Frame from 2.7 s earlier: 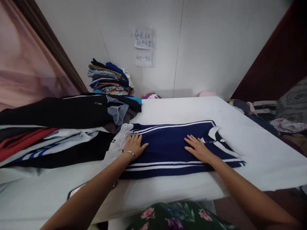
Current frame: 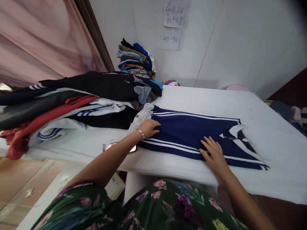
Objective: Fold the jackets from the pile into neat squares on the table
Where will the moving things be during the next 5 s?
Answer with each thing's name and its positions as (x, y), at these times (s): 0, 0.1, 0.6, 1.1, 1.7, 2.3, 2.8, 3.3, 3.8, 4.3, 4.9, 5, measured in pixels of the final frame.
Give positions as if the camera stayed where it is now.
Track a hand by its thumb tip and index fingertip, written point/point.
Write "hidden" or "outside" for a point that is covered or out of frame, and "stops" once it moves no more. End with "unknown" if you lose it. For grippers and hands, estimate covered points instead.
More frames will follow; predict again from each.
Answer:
navy jacket with white stripes and collar: (189, 135) (189, 135) (189, 136) (185, 133) (181, 135) (179, 134) (184, 134) (189, 136) (189, 135) (183, 135) (180, 135) (179, 135)
left hand: (159, 129)/(161, 125) (155, 131)/(159, 126) (151, 126)/(156, 125) (160, 126)/(162, 120) (160, 127)/(159, 119) (160, 127)/(158, 119) (162, 127)/(160, 121) (155, 107)/(151, 105) (153, 101)/(147, 104) (162, 108)/(160, 104) (160, 114)/(159, 109) (161, 114)/(159, 109)
right hand: (201, 150)/(199, 141) (196, 148)/(194, 140) (202, 147)/(192, 141) (191, 150)/(186, 141) (203, 131)/(206, 125) (220, 131)/(224, 127) (200, 122)/(203, 117) (199, 123)/(202, 119) (199, 123)/(202, 119) (198, 122)/(201, 118) (218, 116)/(223, 115) (219, 115)/(224, 115)

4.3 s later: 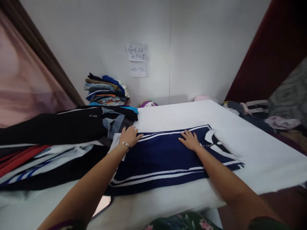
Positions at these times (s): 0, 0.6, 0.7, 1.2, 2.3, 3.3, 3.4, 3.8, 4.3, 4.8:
navy jacket with white stripes and collar: (168, 157) (165, 158) (165, 158) (168, 157) (169, 156) (167, 157) (166, 156) (165, 154) (163, 154) (161, 153)
left hand: (139, 135)/(137, 131) (140, 141)/(138, 136) (140, 141)/(138, 136) (141, 141)/(139, 134) (131, 160)/(137, 157) (125, 163)/(133, 156) (126, 164)/(132, 158) (137, 167)/(140, 159) (138, 169)/(139, 161) (140, 187)/(140, 176)
right hand: (179, 138)/(181, 133) (194, 127)/(198, 125) (195, 127)/(198, 125) (181, 144)/(182, 138) (185, 166)/(179, 163) (186, 171)/(179, 167) (186, 173)/(179, 167) (198, 164)/(193, 159) (213, 158)/(208, 155) (228, 155)/(226, 151)

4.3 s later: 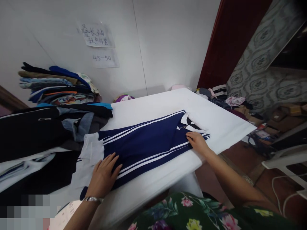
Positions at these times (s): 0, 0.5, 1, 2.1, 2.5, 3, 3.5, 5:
navy jacket with white stripes and collar: (144, 144) (142, 144) (141, 144) (142, 143) (141, 143) (141, 143) (142, 143) (149, 148)
left hand: (120, 165)/(119, 157) (123, 179)/(123, 170) (121, 178)/(123, 171) (121, 174)/(122, 172) (119, 176)/(122, 171) (114, 179)/(122, 171) (113, 179)/(122, 171) (111, 136)/(108, 139)
right hand: (187, 136)/(184, 135) (199, 132)/(197, 129) (199, 129)/(197, 131) (204, 134)/(202, 132) (206, 133)/(203, 132) (208, 129)/(207, 126) (205, 129)/(204, 129) (172, 116)/(172, 116)

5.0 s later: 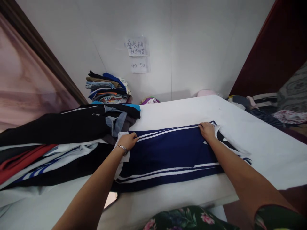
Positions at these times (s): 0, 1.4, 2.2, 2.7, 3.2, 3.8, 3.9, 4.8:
navy jacket with white stripes and collar: (170, 155) (176, 154) (177, 154) (174, 154) (173, 153) (171, 153) (172, 153) (168, 152)
left hand: (138, 136)/(135, 138) (129, 132)/(127, 130) (126, 143)/(126, 140) (128, 182)/(128, 174) (124, 182)/(129, 176) (116, 175)/(123, 176) (115, 174)/(122, 174) (139, 166)/(142, 160)
right hand: (199, 125)/(198, 125) (196, 129)/(194, 128) (197, 129)/(195, 128) (195, 162)/(190, 160) (203, 169)/(198, 163) (211, 169)/(206, 167) (212, 169)/(206, 167) (224, 158)/(219, 157)

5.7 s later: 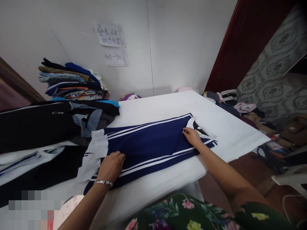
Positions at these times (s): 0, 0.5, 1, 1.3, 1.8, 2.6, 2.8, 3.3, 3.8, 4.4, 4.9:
left hand: (123, 158)/(124, 160) (110, 157)/(116, 150) (106, 148)/(113, 141) (110, 136)/(109, 137) (123, 135)/(122, 130) (128, 143)/(126, 135) (128, 142)/(126, 136) unknown
right hand: (185, 132)/(182, 130) (169, 152)/(166, 146) (164, 151)/(161, 146) (150, 159)/(146, 150) (149, 160)/(145, 151) (184, 115)/(182, 114) (183, 116)/(183, 117) (182, 115)/(185, 116) (182, 115)/(185, 111) (176, 121)/(177, 117) (170, 147)/(168, 138)

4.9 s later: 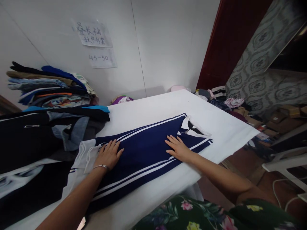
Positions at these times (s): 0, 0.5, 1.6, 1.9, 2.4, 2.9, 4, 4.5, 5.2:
navy jacket with white stripes and collar: (144, 153) (144, 154) (166, 145) (170, 144) (174, 145) stops
left hand: (122, 150)/(120, 142) (121, 150)/(120, 143) (136, 155)/(135, 148) (133, 153)/(134, 148) (117, 143)/(110, 142) (115, 142)/(113, 145) (112, 168)/(113, 163) (121, 185)/(124, 175) (109, 191)/(120, 183)
right hand: (167, 151)/(164, 141) (191, 142)/(190, 136) (210, 123)/(213, 125) (208, 124)/(211, 123) (154, 158)/(149, 149) (150, 168)/(144, 157) (151, 161)/(145, 158) stops

